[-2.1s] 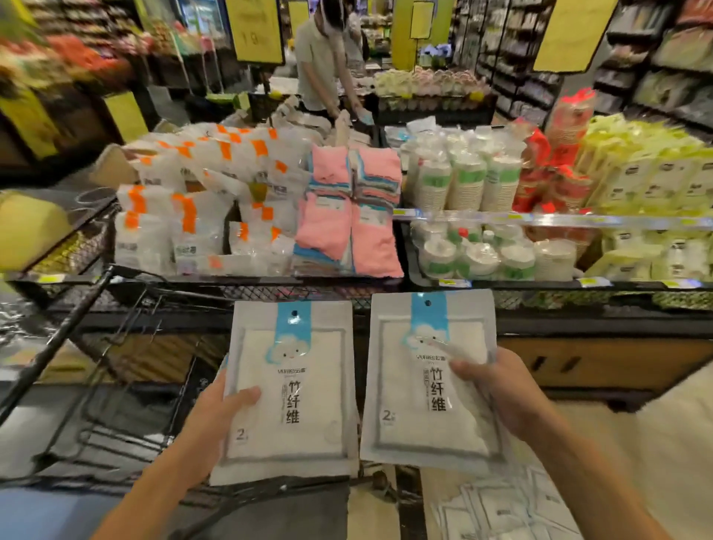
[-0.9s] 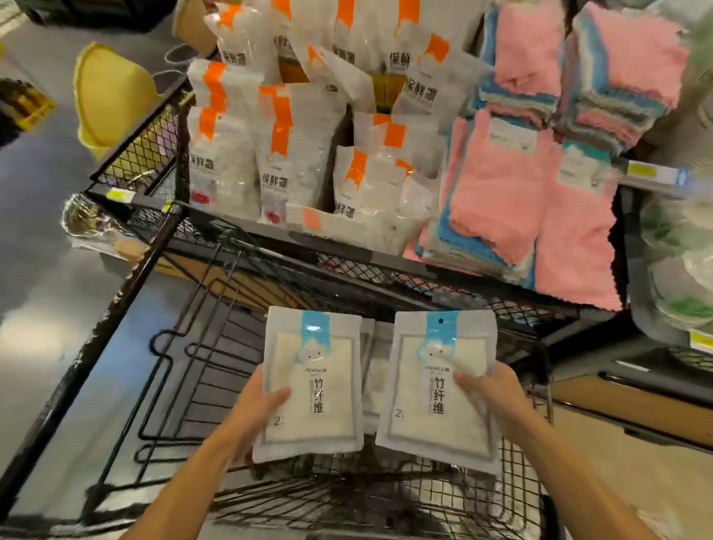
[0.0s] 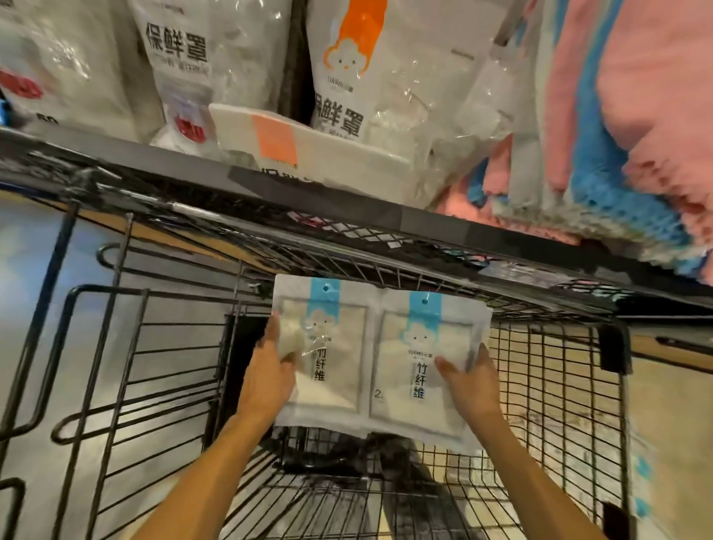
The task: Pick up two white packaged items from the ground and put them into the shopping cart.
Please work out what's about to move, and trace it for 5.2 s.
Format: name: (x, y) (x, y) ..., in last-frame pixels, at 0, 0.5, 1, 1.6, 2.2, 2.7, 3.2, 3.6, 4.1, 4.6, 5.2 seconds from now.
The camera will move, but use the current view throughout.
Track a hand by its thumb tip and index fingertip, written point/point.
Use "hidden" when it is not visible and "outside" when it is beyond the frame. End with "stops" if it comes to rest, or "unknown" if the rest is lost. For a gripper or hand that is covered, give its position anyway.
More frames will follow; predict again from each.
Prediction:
white cloth packet with blue tab: (323, 354) (322, 357) (333, 400) (333, 400) (333, 400) hidden hidden hidden hidden hidden hidden
white cloth packet with blue tab: (426, 370) (423, 369) (447, 416) (447, 416) (447, 416) hidden hidden hidden hidden hidden hidden
left hand: (292, 357)/(278, 312) (305, 347)/(287, 317) (325, 378)/(288, 317) outside/(606, 467) unknown
right hand: (436, 360)/(458, 349) (436, 357)/(480, 330) (489, 365)/(520, 307) outside unknown

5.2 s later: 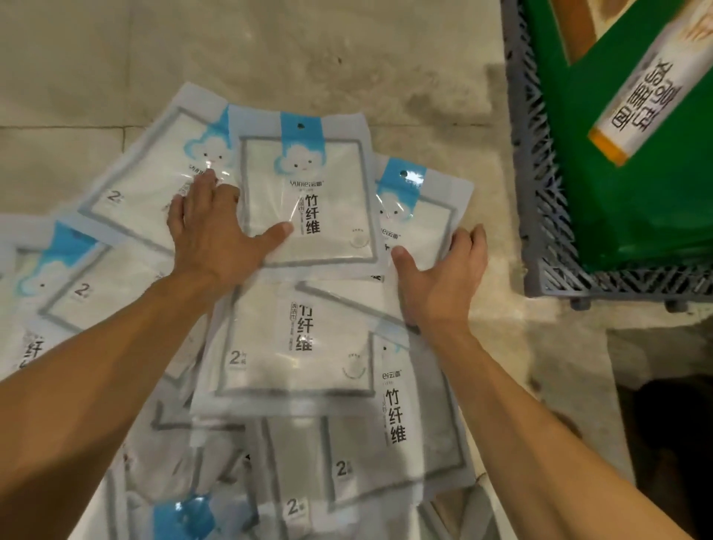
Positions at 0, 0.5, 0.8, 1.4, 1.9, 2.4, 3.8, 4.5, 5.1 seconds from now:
white cloth packet with blue tab: (303, 195) (210, 185) outside hidden hidden hidden hidden hidden hidden
white cloth packet with blue tab: (403, 239) (430, 241) (519, 119) hidden hidden hidden hidden hidden hidden
left hand: (288, 223)/(233, 192) (193, 232)/(162, 189) outside unknown
right hand: (395, 247)/(449, 235) (457, 238)/(474, 209) outside unknown

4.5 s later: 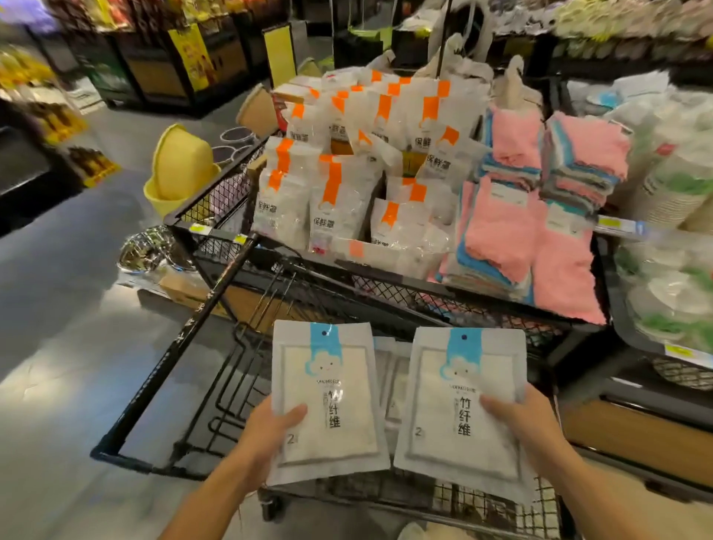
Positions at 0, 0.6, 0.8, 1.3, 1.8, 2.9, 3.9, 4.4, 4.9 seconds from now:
white cloth packet with blue tab: (326, 401) (353, 367) (359, 369) stops
white cloth packet with blue tab: (462, 410) (429, 377) (423, 376) (422, 382) (432, 398) stops
left hand: (304, 409)/(305, 394) (338, 371)/(336, 360) (343, 374)/(344, 362) (345, 374)/(341, 370) (355, 351)/(346, 333) (468, 448)/(473, 393) outside outside outside
right hand: (479, 399)/(484, 384) (444, 379)/(450, 374) (434, 379)/(443, 376) (429, 386)/(459, 378) (434, 359)/(457, 344) outside unknown

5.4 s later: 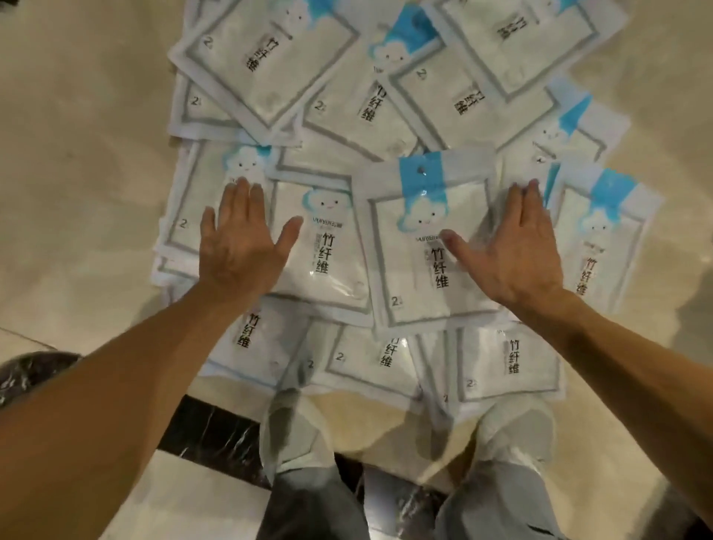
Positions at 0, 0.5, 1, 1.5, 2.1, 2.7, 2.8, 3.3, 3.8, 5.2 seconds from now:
white cloth packet with blue tab: (321, 247) (321, 247) (305, 276) outside hidden hidden hidden hidden hidden hidden
white cloth packet with blue tab: (432, 243) (436, 240) (459, 252) hidden hidden hidden hidden hidden hidden hidden
left hand: (294, 217)/(250, 181) (306, 221)/(264, 203) (280, 255)/(275, 236) unknown
right hand: (446, 228)/(524, 180) (437, 232)/(509, 194) (484, 239)/(498, 215) unknown

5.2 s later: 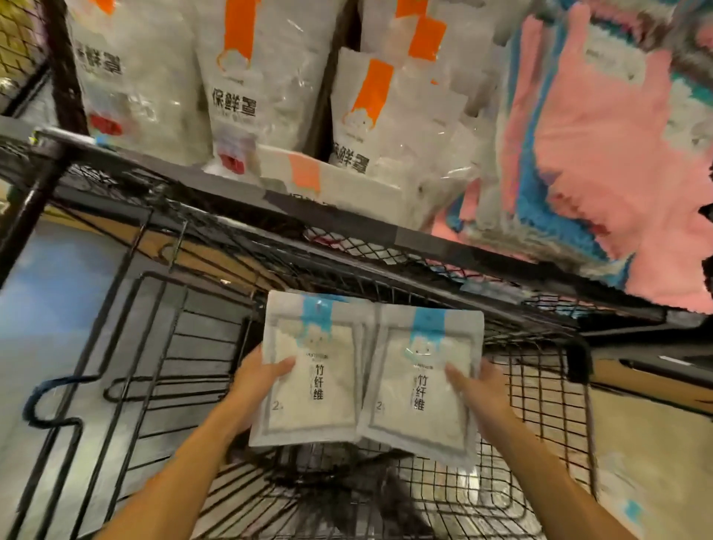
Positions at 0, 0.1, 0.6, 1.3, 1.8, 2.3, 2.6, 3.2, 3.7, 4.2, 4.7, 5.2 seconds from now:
left hand: (295, 363)/(293, 346) (296, 358)/(294, 345) (302, 364)/(285, 349) (322, 341)/(297, 307) (467, 401)/(410, 311) outside unknown
right hand: (446, 372)/(451, 364) (444, 369)/(450, 362) (420, 371)/(468, 349) (454, 355)/(484, 310) outside unknown

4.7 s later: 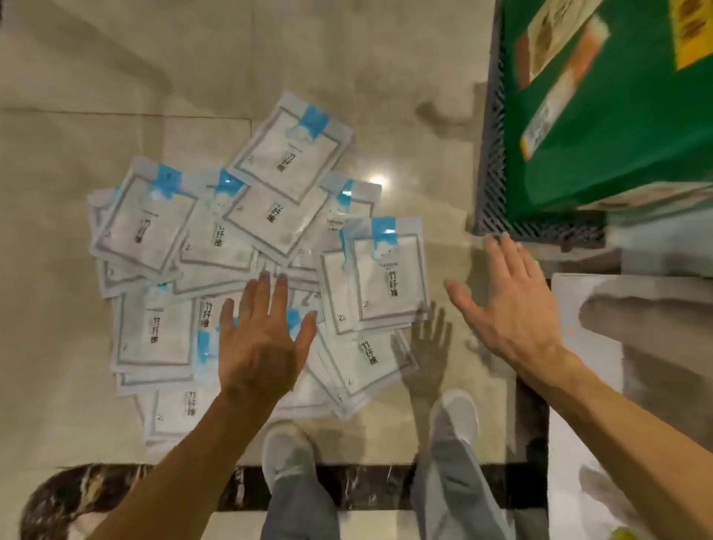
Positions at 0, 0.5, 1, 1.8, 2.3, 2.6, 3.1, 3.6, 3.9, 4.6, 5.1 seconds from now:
white cloth packet with blue tab: (336, 287) (336, 287) (340, 278) (162, 306) hidden hidden hidden hidden hidden hidden hidden
white cloth packet with blue tab: (389, 273) (389, 273) (400, 269) (371, 268) hidden hidden hidden hidden hidden hidden hidden
left hand: (312, 314)/(279, 281) (343, 289)/(306, 263) (339, 290)/(325, 290) (127, 329)/(113, 289) unknown
right hand: (449, 277)/(492, 235) (396, 270)/(435, 245) (406, 270)/(423, 260) (405, 247)/(396, 213) unknown

